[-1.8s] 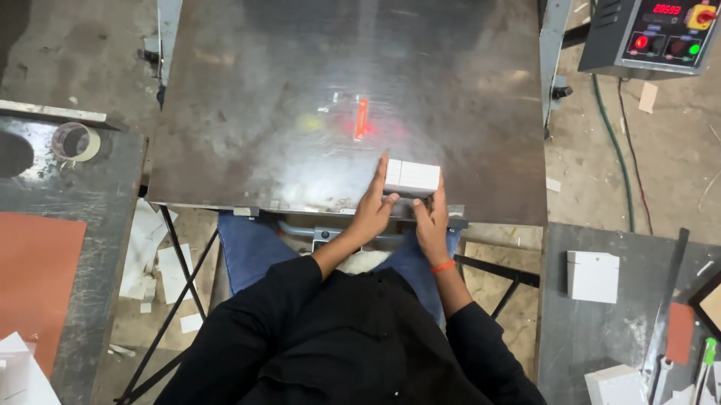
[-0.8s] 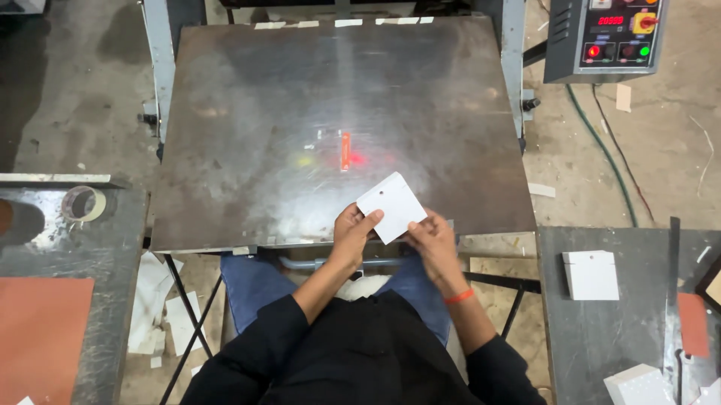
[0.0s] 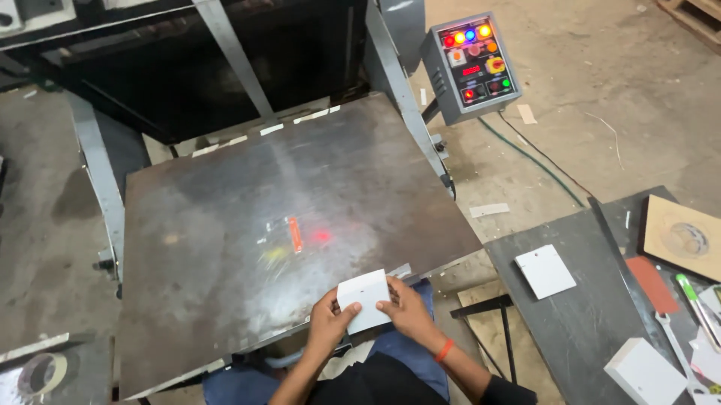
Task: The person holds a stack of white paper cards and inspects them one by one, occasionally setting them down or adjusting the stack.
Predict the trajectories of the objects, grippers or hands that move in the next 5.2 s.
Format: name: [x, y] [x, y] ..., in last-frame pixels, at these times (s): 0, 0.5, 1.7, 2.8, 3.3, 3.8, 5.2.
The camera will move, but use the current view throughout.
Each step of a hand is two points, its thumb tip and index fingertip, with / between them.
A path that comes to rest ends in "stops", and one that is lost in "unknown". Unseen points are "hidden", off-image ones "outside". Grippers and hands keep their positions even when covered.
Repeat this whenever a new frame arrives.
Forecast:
stack of white paper cards: [364, 300] [357, 309] [388, 291] [543, 283] [547, 264] stops
left hand: [358, 305]/[355, 289] [350, 313]/[350, 300] [373, 292]/[380, 286] [336, 278]/[340, 269] stops
right hand: [377, 303]/[377, 278] [371, 314]/[367, 293] [409, 304]/[409, 295] [558, 293]/[553, 297] [558, 280]/[565, 300] [628, 357]/[665, 388] [633, 357]/[645, 373]

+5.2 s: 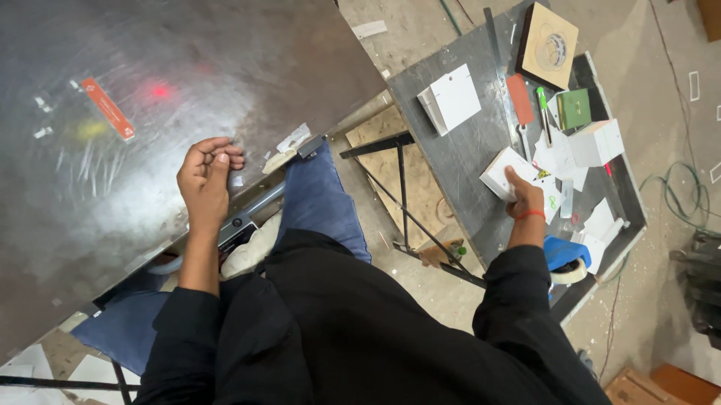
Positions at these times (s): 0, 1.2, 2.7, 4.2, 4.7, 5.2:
stack of white paper cards: [507, 174] [200, 182] [195, 145] [248, 208] [237, 204] [238, 192]
left hand: [224, 154]/[225, 141] [230, 184]/[175, 142] [208, 153]/[162, 120] [243, 199]/[240, 179] [233, 197]/[233, 182] [222, 195]/[223, 179]
right hand: [507, 166]/[511, 175] [246, 166]/[238, 142] [239, 139]/[232, 100] [280, 194]/[267, 162] [264, 201]/[253, 183] [261, 199]/[266, 178]

